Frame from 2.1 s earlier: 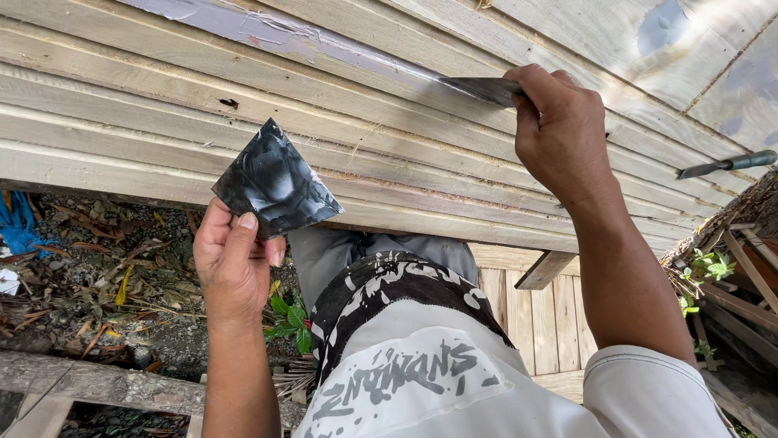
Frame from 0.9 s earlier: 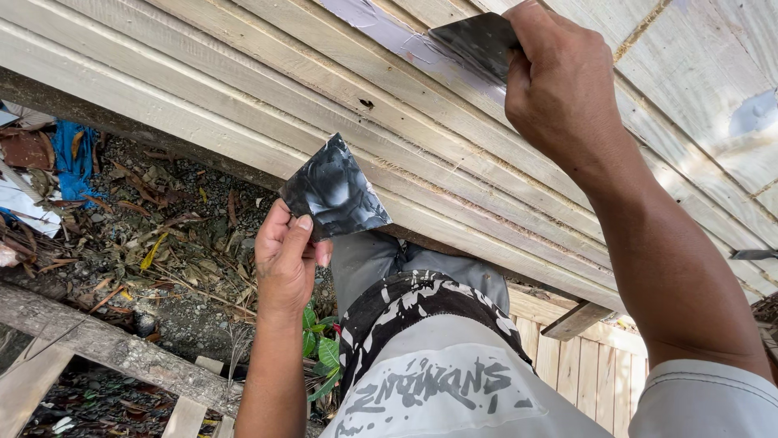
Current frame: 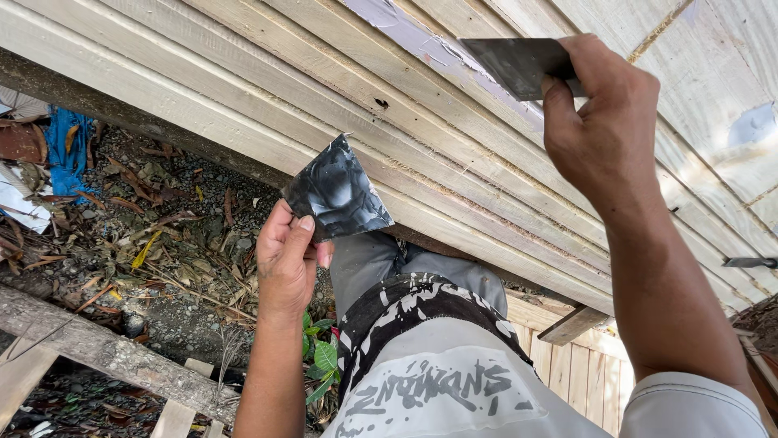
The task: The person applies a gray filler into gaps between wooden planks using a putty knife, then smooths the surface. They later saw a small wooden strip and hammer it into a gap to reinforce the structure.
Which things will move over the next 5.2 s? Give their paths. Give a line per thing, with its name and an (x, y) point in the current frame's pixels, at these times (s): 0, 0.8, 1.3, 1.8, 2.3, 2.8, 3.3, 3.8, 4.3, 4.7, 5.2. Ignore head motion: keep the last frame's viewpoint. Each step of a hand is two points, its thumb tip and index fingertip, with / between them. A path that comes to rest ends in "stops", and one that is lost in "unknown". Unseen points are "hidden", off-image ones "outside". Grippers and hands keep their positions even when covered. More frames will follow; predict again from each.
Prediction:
dark metal putty scraper: (337, 192) (282, 175) (275, 171) (278, 171) (270, 161) (255, 182) (286, 282) (157, 208) outside outside outside
dark metal putty scraper: (520, 66) (448, 107) (452, 98) (440, 117) (490, 136) (510, 226) (564, 293) (480, 262) (42, 181) outside outside
left hand: (308, 216)/(316, 203) (249, 190)/(261, 175) (239, 185)/(251, 170) (243, 183)/(255, 170) (234, 178)/(246, 164) (223, 210)/(234, 195) (253, 306)/(266, 290) (113, 223)/(135, 215) outside outside outside
right hand: (550, 77)/(543, 67) (445, 132)/(439, 107) (441, 126)/(433, 100) (432, 141)/(425, 118) (493, 173)/(499, 146) (527, 250)/(533, 207) (572, 316)/(586, 277) (474, 286)/(497, 250) (62, 229)/(85, 159) outside outside

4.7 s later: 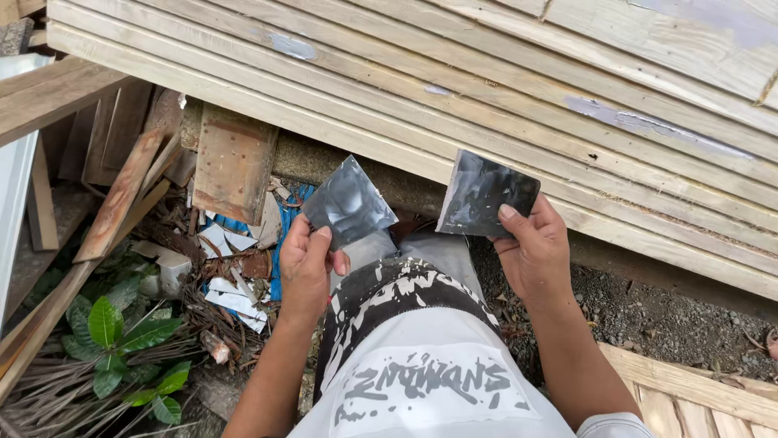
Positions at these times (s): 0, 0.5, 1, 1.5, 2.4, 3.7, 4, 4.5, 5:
dark metal putty scraper: (349, 204) (355, 178) (265, 100) (194, 37) outside outside (117, 23) (40, 8) outside
dark metal putty scraper: (487, 197) (416, 161) (323, 132) (376, 40) outside outside outside outside outside
left hand: (327, 224)/(332, 205) (326, 201)/(335, 182) (230, 120)/(246, 97) (162, 57)/(179, 37) outside (108, 7)/outside (86, 30)/(99, 24) (12, 20)/(24, 14) outside
right hand: (510, 207)/(506, 188) (430, 192)/(426, 166) (336, 138)/(308, 102) (388, 60)/(384, 34) outside outside outside outside outside

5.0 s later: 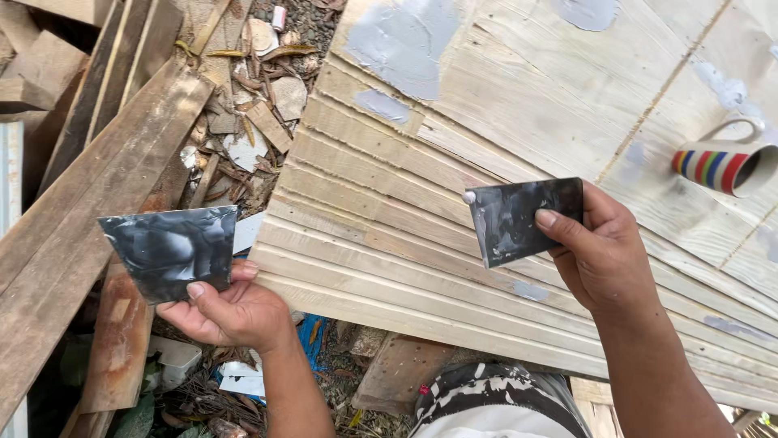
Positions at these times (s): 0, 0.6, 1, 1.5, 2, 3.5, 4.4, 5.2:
dark metal putty scraper: (174, 252) (186, 240) (190, 236) (184, 234) stops
dark metal putty scraper: (525, 219) (543, 151) (525, 175) (507, 157) (457, 157) (455, 157) (457, 197) (541, 314)
left hand: (198, 278)/(165, 263) (210, 264)/(168, 253) (212, 260)/(185, 255) (212, 261)/(169, 251) (213, 260)/(173, 250) (215, 261)/(174, 252) (214, 258)/(173, 248) (201, 267)/(158, 261)
right hand: (546, 218)/(541, 196) (562, 149)/(561, 132) (537, 175)/(538, 162) (515, 165)/(517, 147) (461, 182)/(443, 152) (452, 188)/(433, 162) (456, 213)/(438, 188) (550, 327)/(542, 306)

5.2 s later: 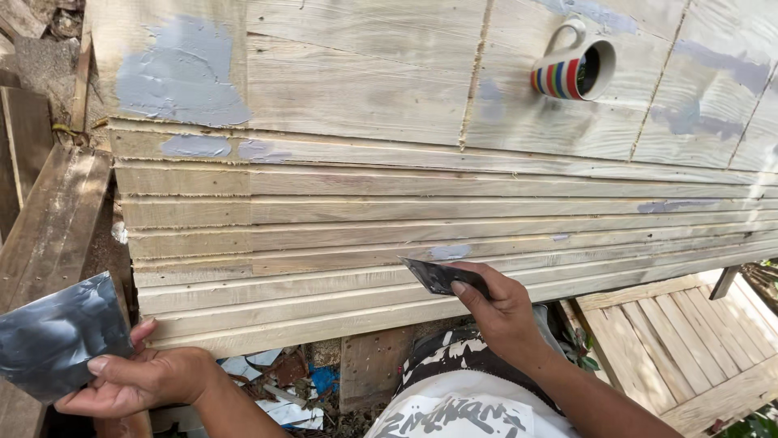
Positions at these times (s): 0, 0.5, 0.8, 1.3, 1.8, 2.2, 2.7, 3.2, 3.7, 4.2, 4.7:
dark metal putty scraper: (61, 338) (275, 287) (408, 319) (477, 348) (567, 339) (586, 348) (598, 334) (610, 324) (591, 290) (592, 272) (602, 274)
dark metal putty scraper: (445, 279) (535, 316) (599, 289) (603, 320) (595, 332) (615, 348) (644, 342) (668, 332) (680, 286) (676, 270) (644, 273)
left hand: (92, 361)/(47, 372) (274, 324)/(256, 308) (395, 351)/(391, 333) (465, 370)/(462, 352) (559, 360)/(553, 346) (578, 368)/(573, 351) (589, 355)/(581, 329) (598, 337)/(591, 309) (581, 305)/(573, 278) (581, 284)/(571, 250) (588, 275)/(587, 242)
right hand: (455, 289)/(445, 270) (550, 316)/(542, 303) (615, 299)/(613, 288) (616, 329)/(611, 314) (602, 351)/(601, 329) (619, 374)/(636, 361) (646, 362)/(662, 356) (669, 352)/(680, 346) (700, 293)/(691, 273) (684, 276)/(691, 255) (652, 273)/(642, 249)

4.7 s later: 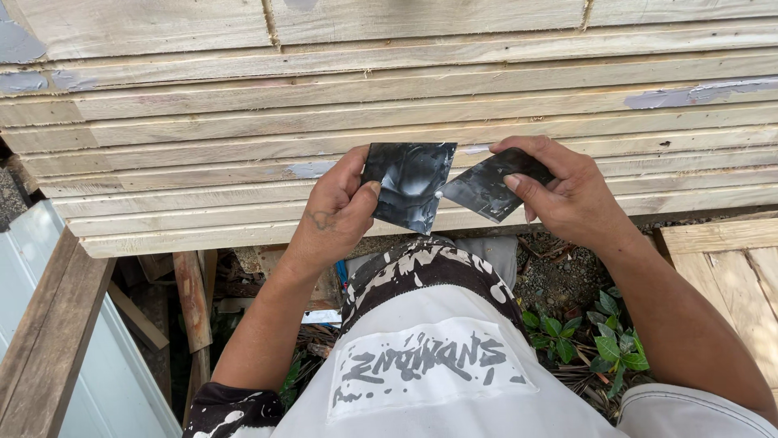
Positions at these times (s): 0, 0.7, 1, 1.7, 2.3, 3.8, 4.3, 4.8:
dark metal putty scraper: (407, 184) (355, 149) (344, 144) (338, 141) (337, 139) (304, 177) (344, 215) (452, 213)
dark metal putty scraper: (496, 184) outside outside outside outside (528, 127) (464, 238) (555, 258)
left hand: (375, 184)/(389, 146) (327, 157)/(333, 129) (319, 153)/(324, 125) (311, 152)/(314, 123) (309, 150)/(313, 122) (285, 190)/(288, 162) (317, 225)/(323, 211) (430, 234)/(438, 215)
right hand: (508, 184)/(495, 152) outside outside (507, 7)/outside (521, 12)/outside (548, 124)/(542, 109) (485, 241)/(481, 223) (575, 257)/(571, 243)

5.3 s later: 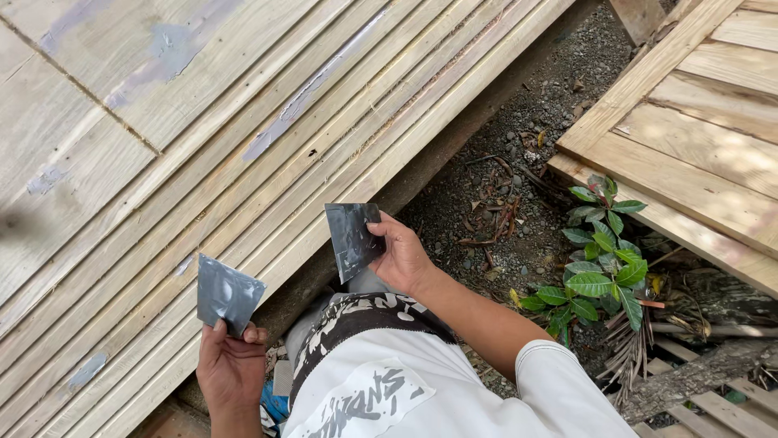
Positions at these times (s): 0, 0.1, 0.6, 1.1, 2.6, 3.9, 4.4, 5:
dark metal putty scraper: (227, 296) (216, 298) (245, 299) (245, 302) (520, 42) outside outside outside
dark metal putty scraper: (355, 238) (359, 236) (347, 239) (380, 248) (522, 225) (434, 74) (439, 80) (412, 60)
left hand: (219, 327)/(220, 307) (213, 324)/(212, 297) (235, 327)/(244, 316) (235, 329)/(246, 321) (506, 69)/(495, 79) outside/(337, 9) outside outside
right hand: (371, 230)/(356, 216) (380, 225)/(366, 210) (358, 260)/(354, 245) (386, 274)/(387, 260) (559, 240)/(559, 238) (468, 59)/(468, 45) (486, 68)/(489, 49) (557, 272)/(549, 276)

